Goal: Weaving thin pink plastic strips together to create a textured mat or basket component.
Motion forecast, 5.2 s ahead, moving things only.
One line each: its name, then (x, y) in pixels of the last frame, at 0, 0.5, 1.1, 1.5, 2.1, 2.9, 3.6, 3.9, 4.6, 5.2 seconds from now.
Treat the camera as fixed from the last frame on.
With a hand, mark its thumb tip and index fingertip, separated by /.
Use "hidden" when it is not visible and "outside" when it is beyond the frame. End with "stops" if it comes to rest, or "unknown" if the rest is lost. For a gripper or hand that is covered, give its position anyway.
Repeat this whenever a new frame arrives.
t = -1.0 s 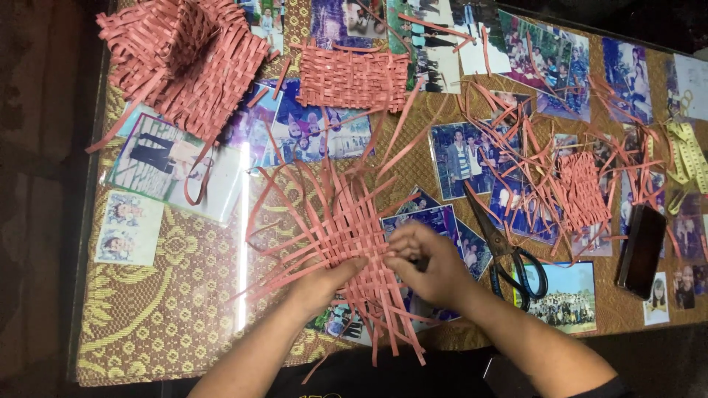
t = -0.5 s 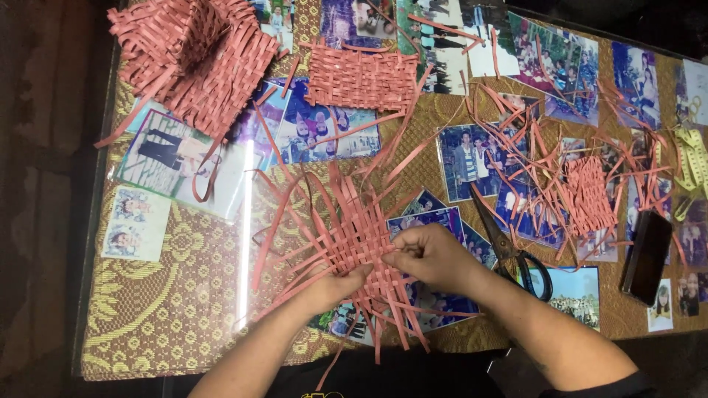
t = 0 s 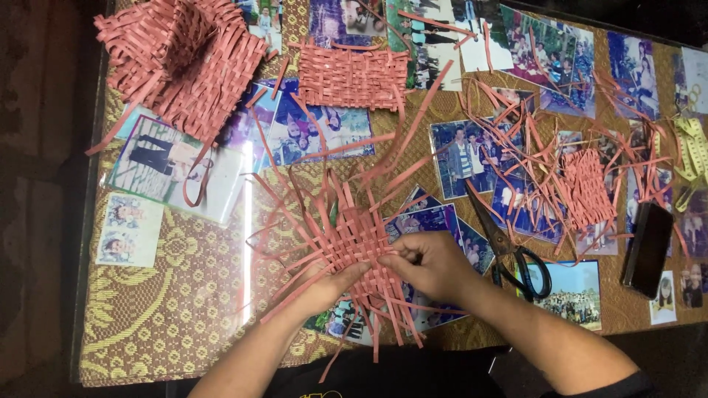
partly woven pink mat with long loose strip ends: (358, 252) (365, 254) (362, 255) (363, 252) (365, 255) (363, 250) (363, 253) (362, 255) (374, 246) (347, 252)
left hand: (378, 277)/(376, 271) (374, 275)/(373, 271) (375, 273)/(376, 271) (375, 276)/(377, 267) (377, 277)/(379, 265) (371, 275)/(371, 261) (364, 275)/(363, 276) (360, 276)/(358, 279) (344, 368)/(349, 354) (349, 260)/(340, 233)
right hand: (387, 260)/(387, 264) (397, 265)/(391, 265) (389, 263)/(391, 261) (393, 266)/(388, 260) (395, 269)/(391, 267) (397, 252)/(389, 257) (393, 262)/(392, 264) (392, 261)/(393, 266) (391, 233)/(412, 231) (398, 184)/(391, 168)

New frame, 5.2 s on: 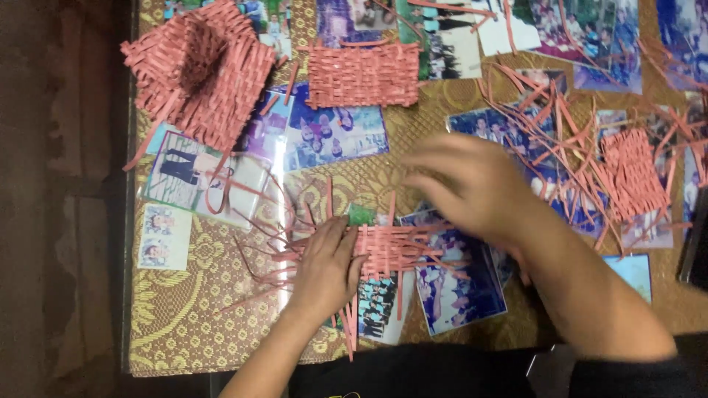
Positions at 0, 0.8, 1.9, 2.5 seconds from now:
left hand: (366, 258)/(358, 231) (349, 258)/(348, 231) (359, 259)/(352, 224) (362, 240)/(364, 237)
right hand: (407, 182)/(400, 166) (362, 247)/(356, 232) (399, 339)/(391, 300) (384, 307)/(375, 300)

